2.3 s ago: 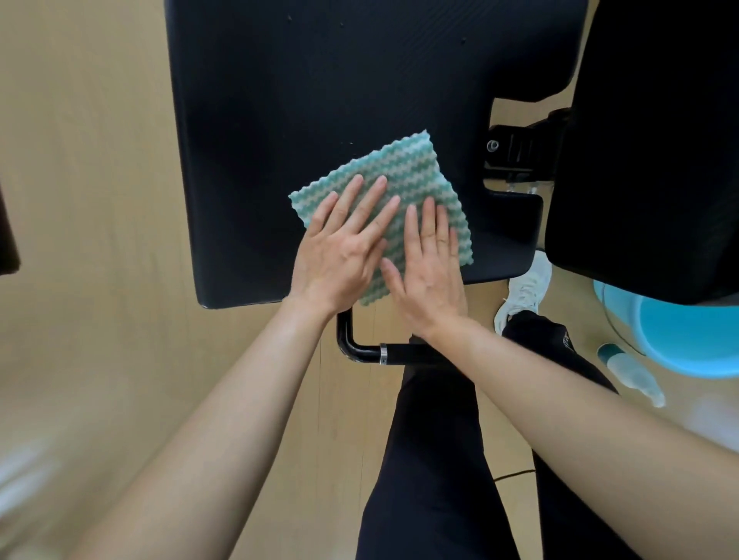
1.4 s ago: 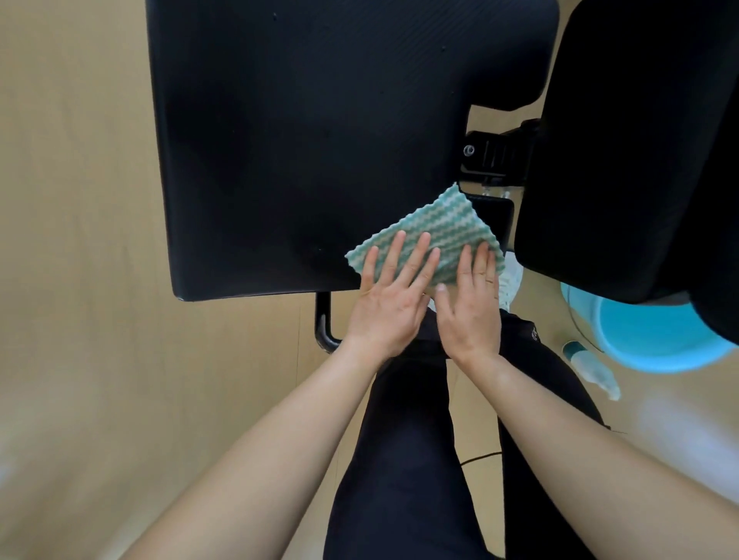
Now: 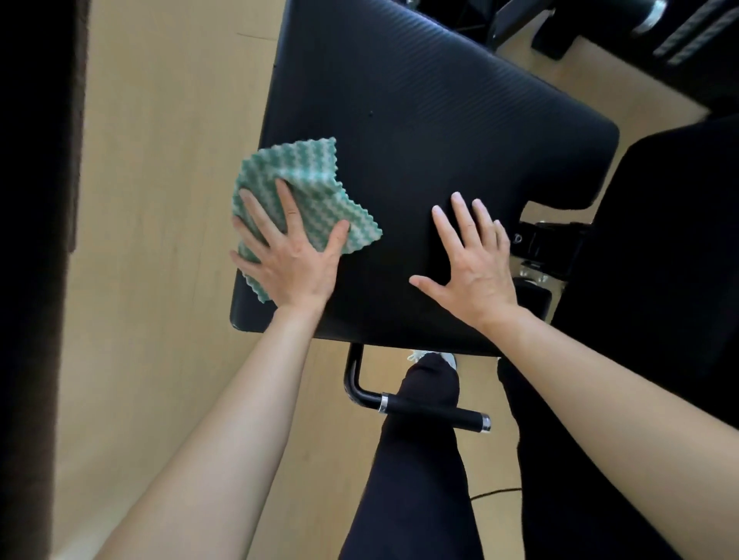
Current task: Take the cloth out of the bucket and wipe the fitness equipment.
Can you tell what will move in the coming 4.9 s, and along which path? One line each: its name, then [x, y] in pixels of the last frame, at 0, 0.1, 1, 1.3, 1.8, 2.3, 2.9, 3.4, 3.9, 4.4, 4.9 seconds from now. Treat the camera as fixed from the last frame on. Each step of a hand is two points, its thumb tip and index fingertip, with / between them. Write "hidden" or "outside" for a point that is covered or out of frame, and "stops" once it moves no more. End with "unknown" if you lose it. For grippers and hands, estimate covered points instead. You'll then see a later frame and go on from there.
green and white striped cloth: [300, 208] [305, 206] [355, 184] [346, 162] [409, 173] [477, 94] [495, 168] [564, 124] [480, 89] [540, 94] [505, 85]
left hand: [343, 222]/[276, 191] [352, 222]/[293, 189] [414, 201]/[360, 163] [409, 173]/[345, 133] [459, 216]/[425, 161] [516, 136]/[502, 79] [415, 173]/[390, 121] [412, 181]/[368, 136] [415, 186]/[369, 139] stops
right hand: [416, 274]/[444, 207] [421, 274]/[444, 208] [483, 220]/[536, 193] [478, 223]/[518, 214] [480, 220]/[511, 213] [482, 221]/[513, 211] [482, 204]/[516, 162] [532, 121]/[583, 93] [429, 136]/[436, 71] [508, 108]/[541, 69] [484, 112]/[508, 67]

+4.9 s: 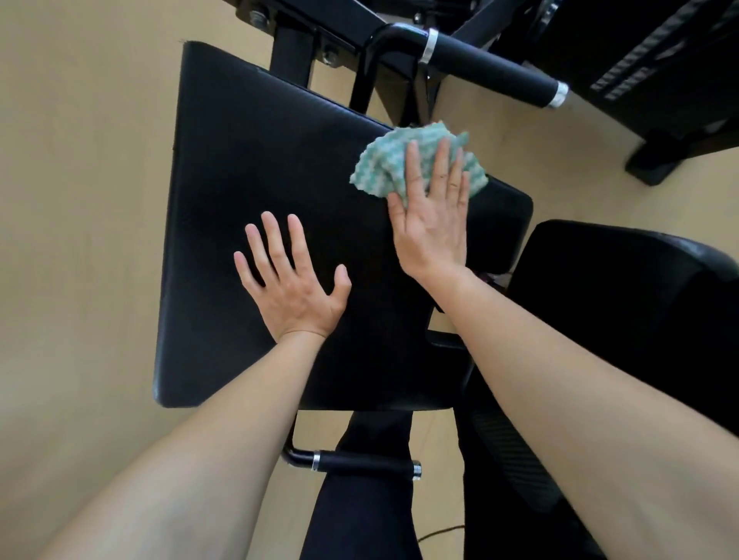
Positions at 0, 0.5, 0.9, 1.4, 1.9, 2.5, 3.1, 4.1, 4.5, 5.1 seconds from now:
green and white striped cloth: [416, 164] [456, 213] [343, 171] [364, 137] [354, 211] [339, 155] [391, 149] [214, 249] [242, 265] [235, 301]
left hand: [334, 263]/[282, 220] [335, 262]/[283, 220] [336, 261]/[284, 221] [337, 262]/[286, 220] [320, 263]/[284, 234] [369, 177]/[365, 124] [421, 159]/[416, 134] [250, 266]/[183, 249] [244, 311]/[206, 280] [226, 354]/[196, 326]
right hand: [396, 191]/[419, 145] [414, 230]/[437, 189] [321, 231]/[305, 185] [337, 159]/[329, 111] [331, 269]/[326, 212] [412, 242]/[450, 194] [411, 244]/[453, 194] [350, 265]/[373, 211] [253, 303]/[233, 260] [244, 357]/[220, 309]

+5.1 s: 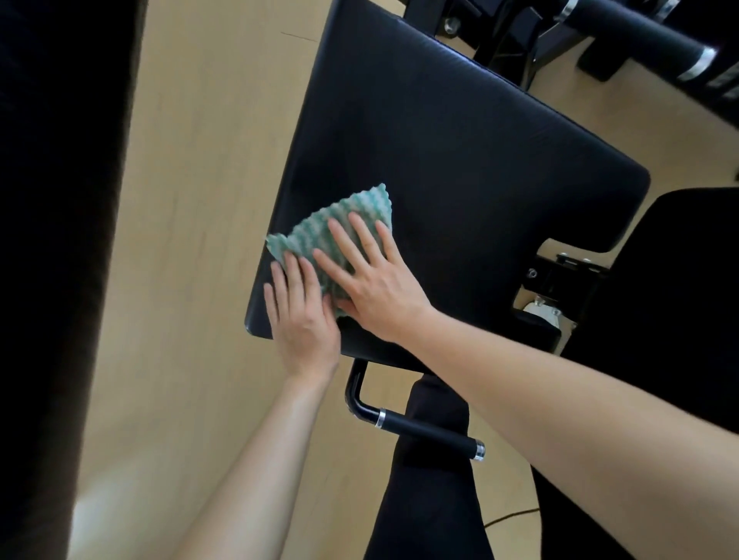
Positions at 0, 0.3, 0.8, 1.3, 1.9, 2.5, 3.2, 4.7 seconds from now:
green and white striped cloth: [335, 242] [408, 267] [463, 176] [576, 196] [377, 186] [462, 261] [343, 256] [338, 312]
left hand: [318, 292]/[296, 262] [395, 296]/[367, 255] [444, 206]/[424, 152] [531, 235]/[563, 177] [352, 222]/[339, 181] [443, 297]/[447, 252] [318, 294]/[301, 256] [296, 348]/[299, 317]
right hand: [336, 297]/[322, 247] [409, 311]/[413, 262] [452, 213]/[469, 158] [550, 223]/[602, 189] [370, 234]/[374, 184] [451, 306]/[464, 264] [343, 307]/[336, 268] [359, 361]/[332, 332]

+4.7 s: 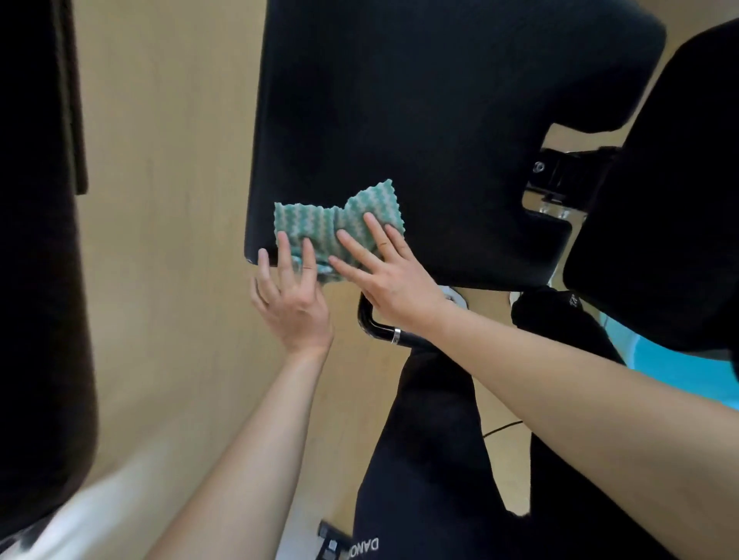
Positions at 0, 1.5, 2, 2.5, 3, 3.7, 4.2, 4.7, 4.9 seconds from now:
green and white striped cloth: [338, 231] outside outside outside outside [618, 58] [557, 106] [486, 133] [445, 93]
left hand: [300, 274]/[298, 241] outside outside outside outside outside outside [404, 226]/[400, 173] [405, 266]/[397, 215]
right hand: [367, 280]/[336, 251] [452, 152]/[478, 62] [462, 146]/[484, 54] [504, 53]/outside outside [568, 57]/[643, 62] [493, 136]/[563, 100] [464, 197]/[486, 135] [429, 159]/[440, 89]

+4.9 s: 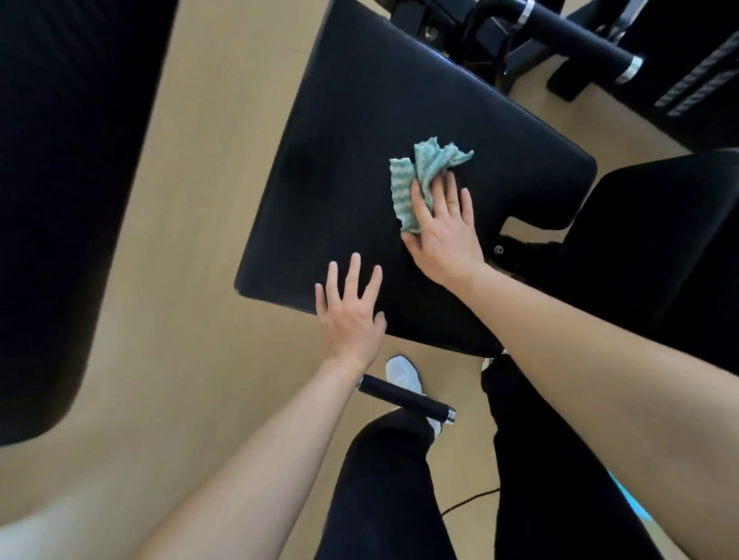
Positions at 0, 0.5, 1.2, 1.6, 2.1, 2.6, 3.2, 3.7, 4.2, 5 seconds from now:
green and white striped cloth: [423, 182] [369, 354] outside [19, 558] outside outside [0, 134] [19, 116] [27, 72] outside
left hand: [375, 317]/[374, 272] [342, 403]/[347, 381] outside/[169, 549] outside outside outside outside [4, 125]/[19, 93] [4, 48]/[27, 26] outside
right hand: [405, 230]/[419, 179] [387, 382]/[370, 365] outside [49, 524]/[18, 529] outside outside [3, 145]/[21, 104] [17, 148]/[29, 105] [22, 95]/[43, 60] outside

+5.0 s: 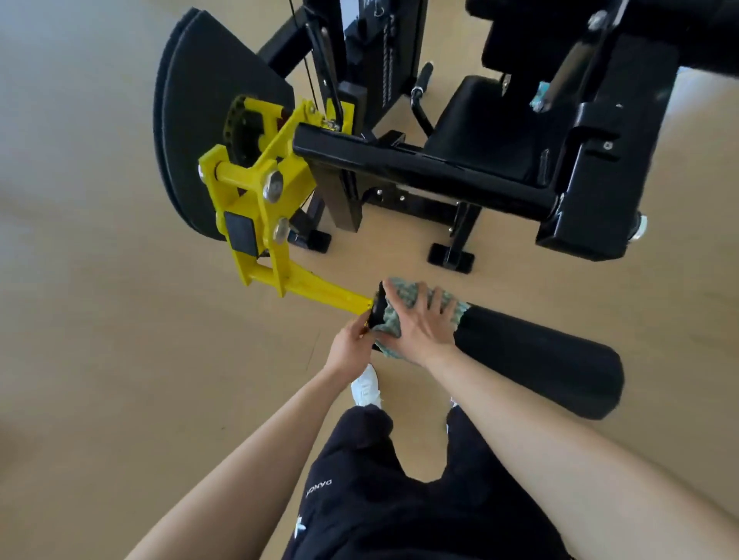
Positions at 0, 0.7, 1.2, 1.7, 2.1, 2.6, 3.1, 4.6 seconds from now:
green and white striped cloth: [416, 315] [531, 359] [577, 374] [530, 348] [399, 313] [543, 364] [522, 343] [511, 337]
left hand: [372, 332]/[377, 310] [357, 341]/[362, 318] [360, 330]/[361, 309] [368, 323]/[377, 294] [328, 358]/[361, 342] [374, 304]/[377, 289] [385, 311]/[380, 290] [376, 324]/[386, 316]
right hand: [371, 333]/[389, 278] [509, 355]/[536, 328] [575, 361]/[604, 348] [490, 330]/[502, 312] [367, 339]/[366, 302] [548, 355]/[568, 341] [484, 328]/[496, 307] [485, 337]/[495, 309]

